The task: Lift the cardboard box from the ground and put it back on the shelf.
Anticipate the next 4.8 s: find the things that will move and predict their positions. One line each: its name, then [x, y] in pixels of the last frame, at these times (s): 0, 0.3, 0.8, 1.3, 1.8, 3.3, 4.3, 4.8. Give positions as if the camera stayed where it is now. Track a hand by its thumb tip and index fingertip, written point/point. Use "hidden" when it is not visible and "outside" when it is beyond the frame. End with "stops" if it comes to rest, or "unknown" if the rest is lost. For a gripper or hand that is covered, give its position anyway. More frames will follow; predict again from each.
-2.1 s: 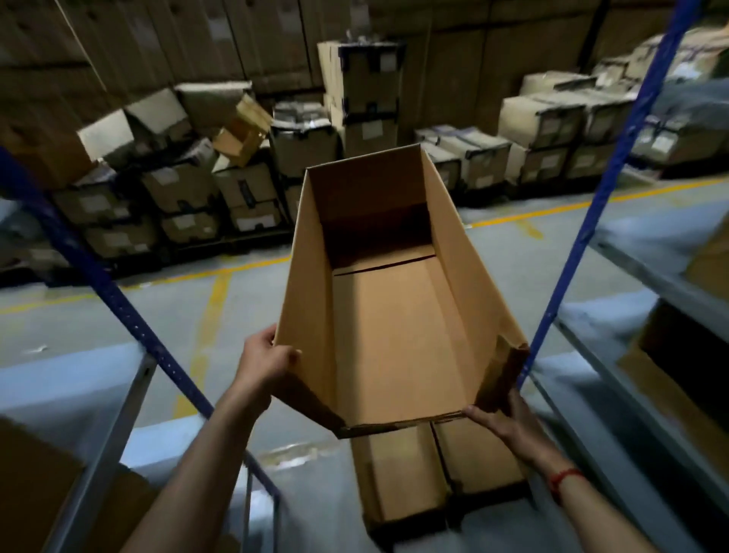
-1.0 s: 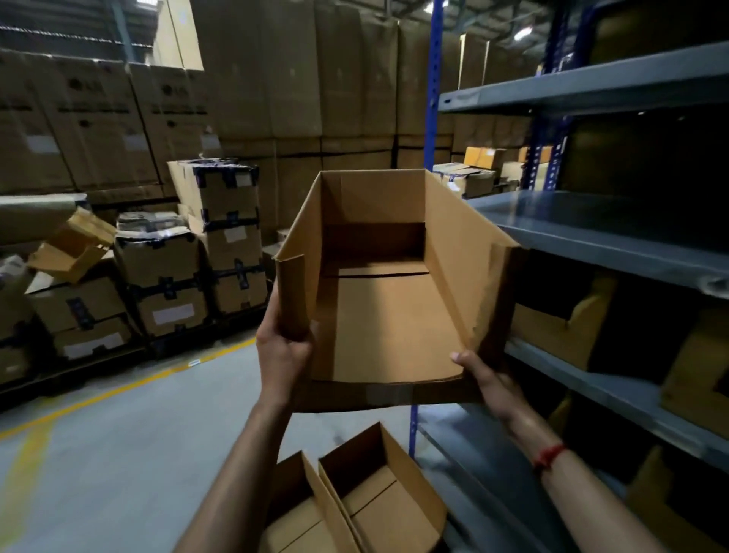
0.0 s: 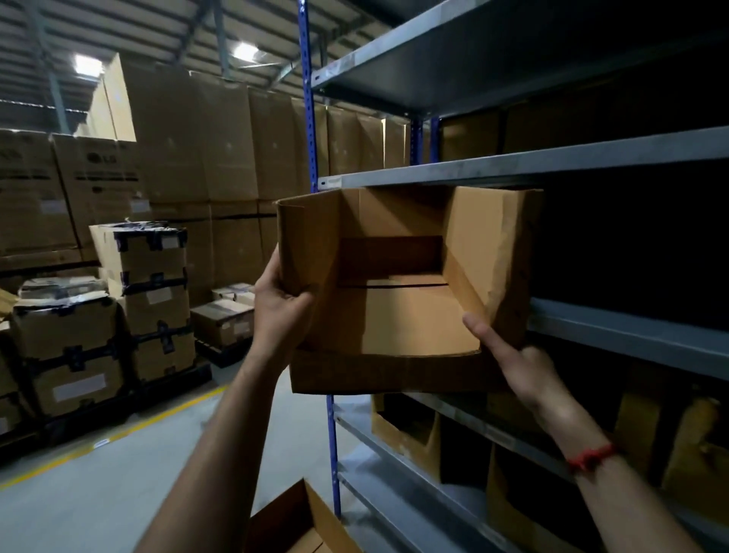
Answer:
long cardboard bin with low square-cut front: [399, 291] [467, 269] [617, 269] outside outside hidden hidden hidden
left hand: [315, 289]/[301, 239] [399, 254]/[388, 214] [558, 286]/[526, 230] [726, 295]/[689, 242] outside [355, 530]/[333, 513] outside outside
right hand: [471, 317]/[479, 334] [527, 310]/[548, 313] [697, 314]/outside outside outside [403, 488]/[413, 449] [245, 545]/[261, 520] outside/[248, 542]

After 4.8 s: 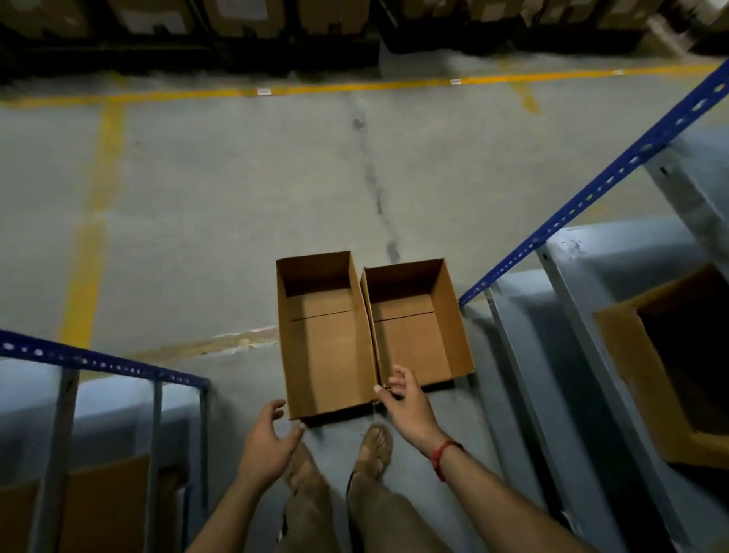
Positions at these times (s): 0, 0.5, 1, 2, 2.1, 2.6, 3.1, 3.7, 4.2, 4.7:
long cardboard bin with tall front panel: [326, 339] [326, 339] [322, 325] [301, 325] [295, 316] [273, 257] [271, 217] [372, 154] outside hidden
left hand: [305, 426]/[282, 403] [294, 413]/[277, 397] [299, 407]/[280, 391] [249, 373]/[250, 367] [240, 371]/[241, 364] [184, 316]/[189, 306] [129, 256]/[144, 242] [239, 311]/[134, 165] unknown
right hand: [375, 387]/[391, 367] [373, 391]/[386, 379] [360, 379]/[369, 374] [350, 368]/[352, 369] [345, 357]/[349, 353] [326, 348]/[356, 325] [316, 332]/[345, 325] [488, 297]/[452, 318] unknown

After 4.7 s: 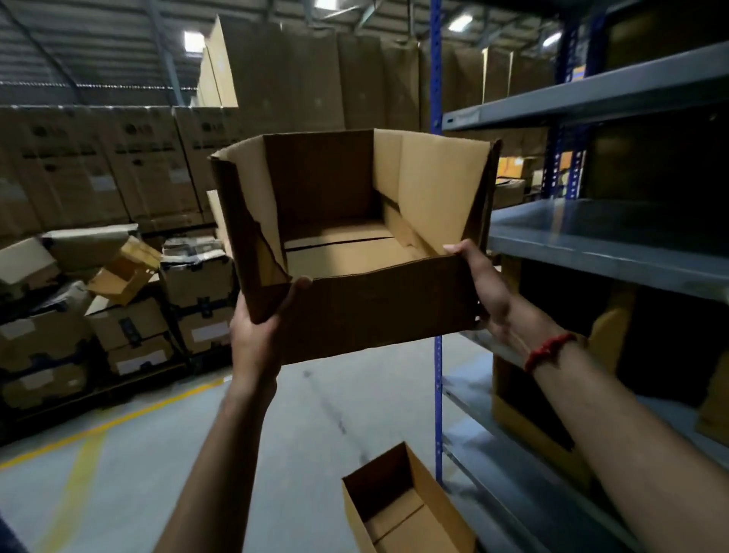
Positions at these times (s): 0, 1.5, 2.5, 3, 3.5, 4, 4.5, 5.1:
long cardboard bin with tall front panel: [355, 245] outside outside outside outside outside hidden hidden
left hand: [301, 284]/[276, 275] [715, 236]/[631, 236] outside outside outside/[703, 269] [522, 417]/[486, 386] [410, 464]/[384, 446] [387, 483]/[366, 479]
right hand: [449, 243]/[433, 268] outside outside outside outside [580, 383]/[599, 357] [445, 435]/[451, 410] [442, 451]/[449, 436]

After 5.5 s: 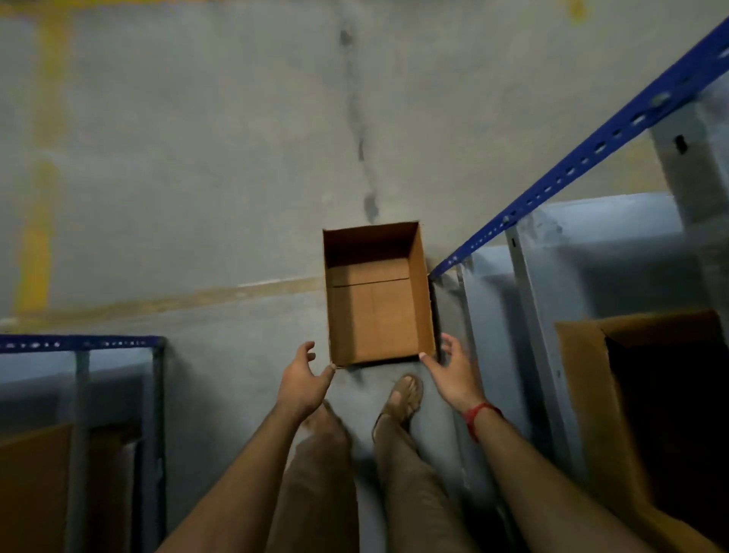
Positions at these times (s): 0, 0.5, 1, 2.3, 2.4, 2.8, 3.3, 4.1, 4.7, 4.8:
cardboard bin with U-shaped front cutout: [377, 296] [377, 296] [375, 287] [298, 177] [281, 169] [234, 140] [207, 48] hidden hidden hidden
left hand: [334, 365]/[312, 343] [341, 353]/[321, 340] [337, 346]/[328, 341] [170, 236]/[188, 264] [133, 217]/[168, 247] [187, 258]/[145, 238] [128, 269]/[39, 229] unknown
right hand: [422, 355]/[442, 335] [416, 344]/[435, 330] [426, 340]/[428, 345] [358, 274]/[412, 268] [354, 263]/[403, 253] [339, 238]/[387, 218] [352, 227]/[436, 215] unknown

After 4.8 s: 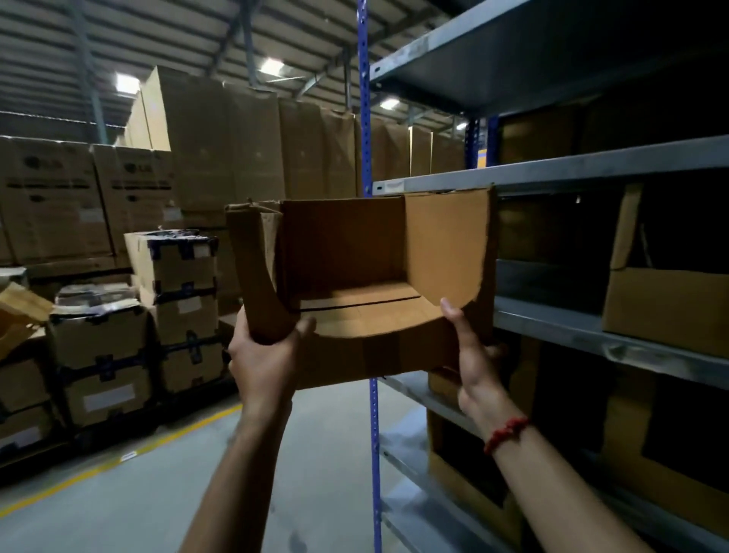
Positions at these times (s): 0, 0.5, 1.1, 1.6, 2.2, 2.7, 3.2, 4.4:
cardboard bin with U-shaped front cutout: [364, 285] [469, 286] [476, 268] [494, 261] [515, 257] [511, 265] stops
left hand: [309, 319]/[273, 303] [422, 304]/[370, 282] [427, 274]/[389, 265] [444, 266]/[406, 253] [465, 271]/[430, 255] [473, 304]/[444, 283] [554, 408]/[547, 366] outside
right hand: [446, 304]/[484, 328] [584, 314]/[624, 357] [551, 301]/[575, 266] [503, 291]/[531, 276] [526, 281]/[549, 271] [519, 302]/[549, 273] [575, 413]/[610, 386] outside

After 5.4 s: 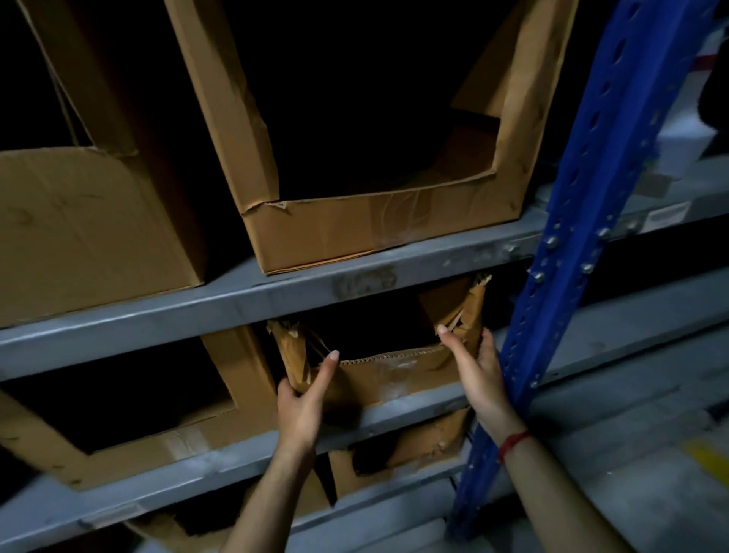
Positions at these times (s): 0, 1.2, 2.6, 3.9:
cardboard bin with torn, frayed front corners: [382, 353] [427, 418] [513, 542] outside
left hand: [330, 357]/[309, 355] [383, 499]/[324, 488] [357, 548]/[303, 458] unknown
right hand: [443, 325]/[479, 321] [514, 429]/[515, 420] [578, 363]/[586, 355] outside

